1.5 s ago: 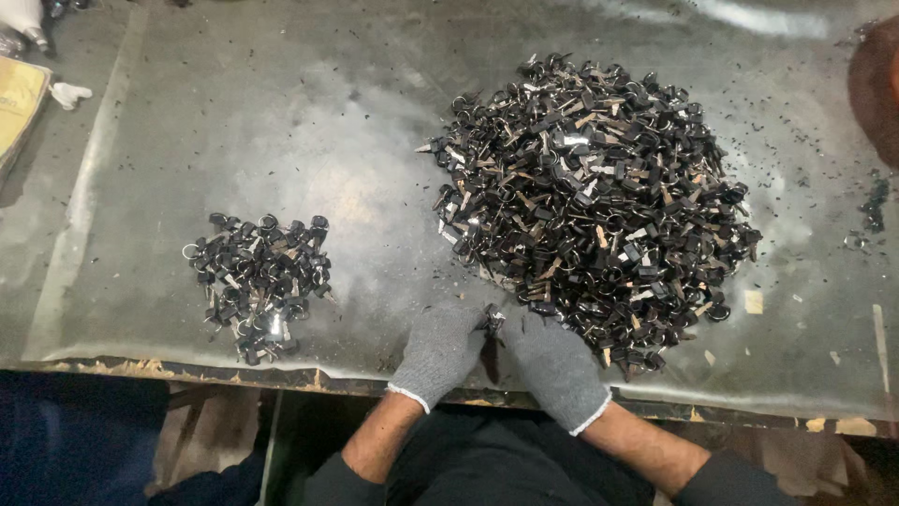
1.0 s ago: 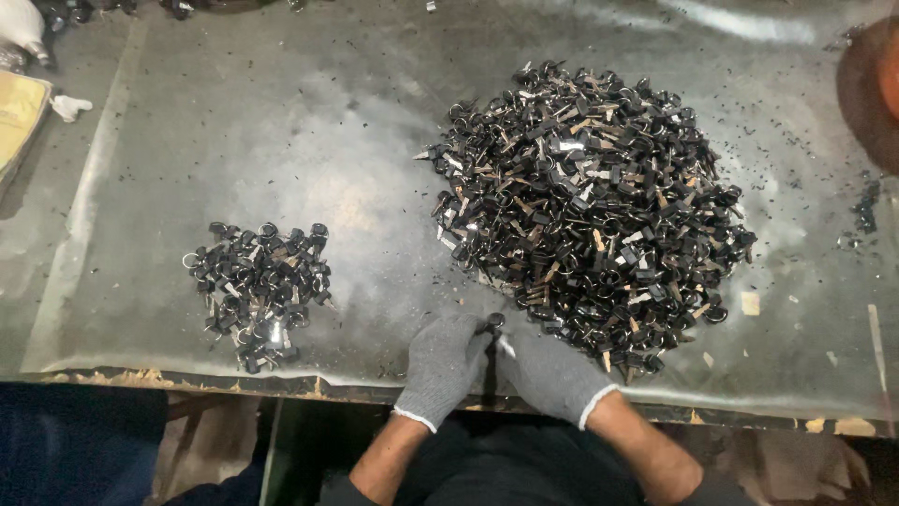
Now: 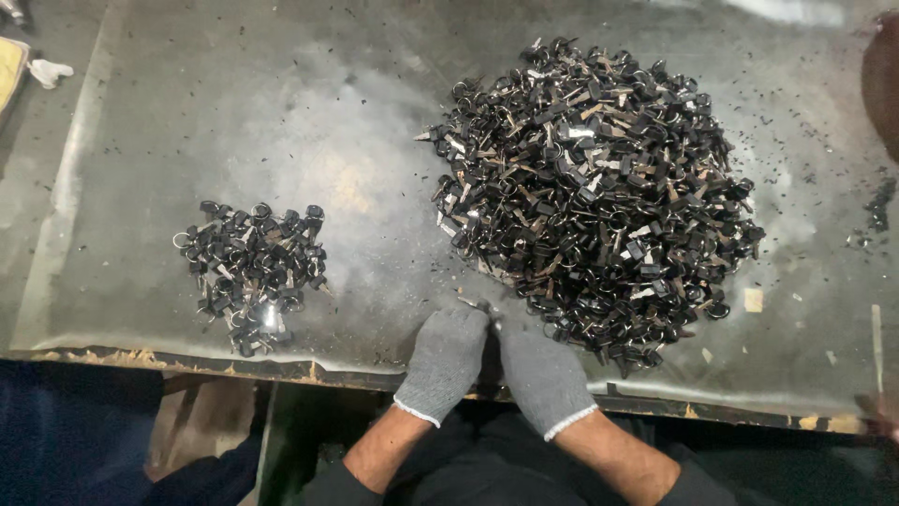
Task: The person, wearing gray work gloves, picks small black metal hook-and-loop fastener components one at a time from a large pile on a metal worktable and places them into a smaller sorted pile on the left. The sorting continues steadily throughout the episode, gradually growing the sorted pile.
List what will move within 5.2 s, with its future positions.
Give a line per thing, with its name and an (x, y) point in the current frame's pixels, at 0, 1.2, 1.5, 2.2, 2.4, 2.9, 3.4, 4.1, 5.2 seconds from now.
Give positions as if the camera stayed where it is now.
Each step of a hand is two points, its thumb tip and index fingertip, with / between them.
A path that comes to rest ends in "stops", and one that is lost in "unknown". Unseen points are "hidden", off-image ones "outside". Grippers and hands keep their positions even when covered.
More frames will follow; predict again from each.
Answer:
black-headed keys on a ring: (486, 309) (495, 314) (497, 309) (499, 316) (499, 316) (488, 314) (333, 281) stops
black-headed keys on a ring: hidden hidden hidden hidden hidden hidden (512, 290) (475, 318) (508, 339)
small tool with tape-wrapped handle: hidden (508, 320) (491, 330) (501, 332) (504, 333) (502, 329) (515, 336) (522, 321) (529, 355)
left hand: (475, 335)/(479, 326) (477, 337)/(476, 306) (473, 342)/(486, 314) (479, 347)/(472, 346) (483, 347)/(475, 347) (484, 341)/(475, 342) (528, 296)/(517, 274) (472, 325)/(485, 313) (501, 332)/(507, 320)

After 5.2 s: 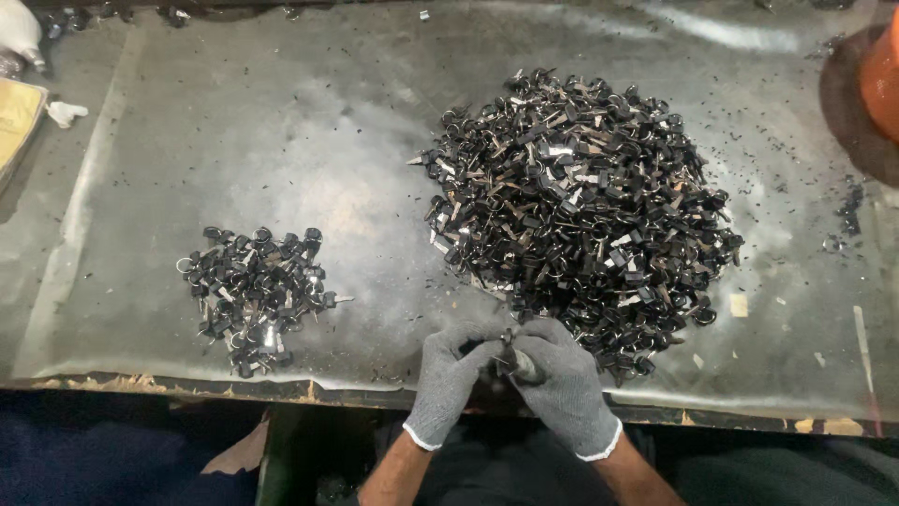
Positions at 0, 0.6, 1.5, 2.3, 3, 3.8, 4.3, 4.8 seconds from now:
black-headed keys on a ring: (503, 351) (513, 333) (488, 306) (484, 309) (497, 302) (489, 324) stops
small tool with tape-wrapped handle: (524, 365) (547, 344) (497, 315) (501, 324) hidden hidden hidden (503, 340)
left hand: (497, 346)/(502, 334) (488, 348)/(490, 331) (479, 332)/(481, 317) (483, 324)/(486, 301) (485, 328)/(486, 316) (480, 348)/(481, 340) (469, 348)/(466, 313) (474, 353)/(466, 320)
right hand: (504, 364)/(509, 342) (524, 353)/(527, 335) (488, 322)/(494, 303) (495, 334)/(507, 297) (512, 337)/(516, 287) (510, 352)/(513, 304) (509, 365)/(511, 314) (497, 356)/(505, 302)

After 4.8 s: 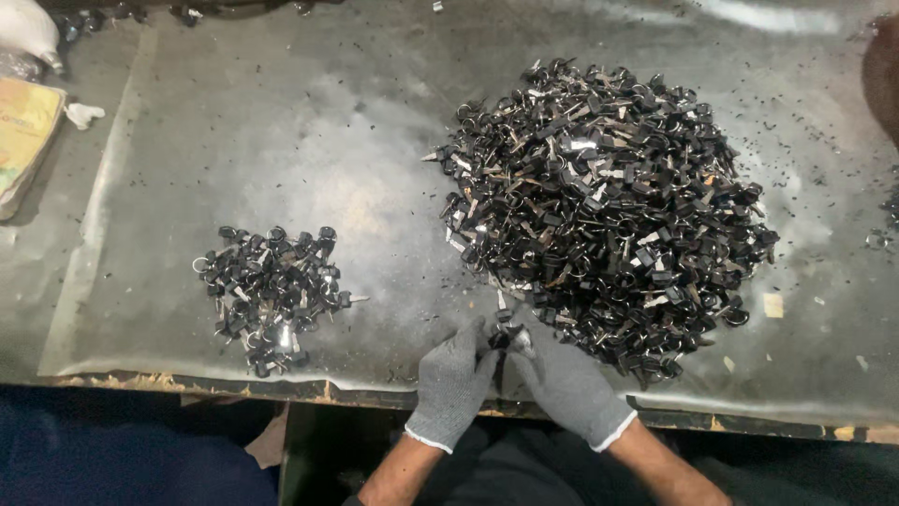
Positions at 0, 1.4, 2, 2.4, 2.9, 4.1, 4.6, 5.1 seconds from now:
black-headed keys on a ring: (501, 326) (516, 356) (508, 347) (502, 341) (495, 333) (515, 326) stops
small tool with tape-wrapped handle: (521, 340) (508, 385) (467, 291) (374, 316) (360, 376) (521, 347) stops
left hand: (491, 353)/(482, 320) (390, 359)/(415, 340) (471, 311)/(570, 388) (543, 314)/(663, 409) (504, 437)/(565, 445) (497, 349)/(495, 334) (495, 348)/(497, 339) (497, 351)/(499, 332)
right hand: (515, 357)/(522, 301) (516, 397)/(527, 378) (466, 315)/(446, 288) (485, 347)/(456, 341) (493, 449)/(451, 442) (513, 366)/(529, 342) (529, 358)/(539, 320) (529, 364)/(533, 313)

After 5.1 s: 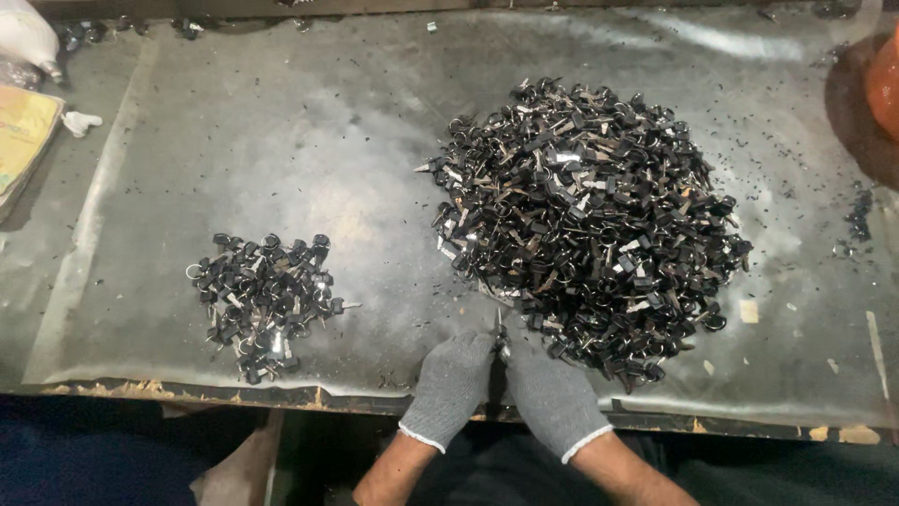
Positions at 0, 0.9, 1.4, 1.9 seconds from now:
black-headed keys on a ring: (500, 333) (500, 346) (507, 352) (505, 355)
small tool with tape-wrapped handle: (506, 351) (514, 361) stops
left hand: (487, 358)/(489, 339) (485, 362)/(484, 351) (488, 378)/(483, 381) (485, 371)/(480, 375)
right hand: (518, 371)/(522, 321) (527, 380)/(526, 348) (524, 382)/(524, 365) (517, 373)/(527, 362)

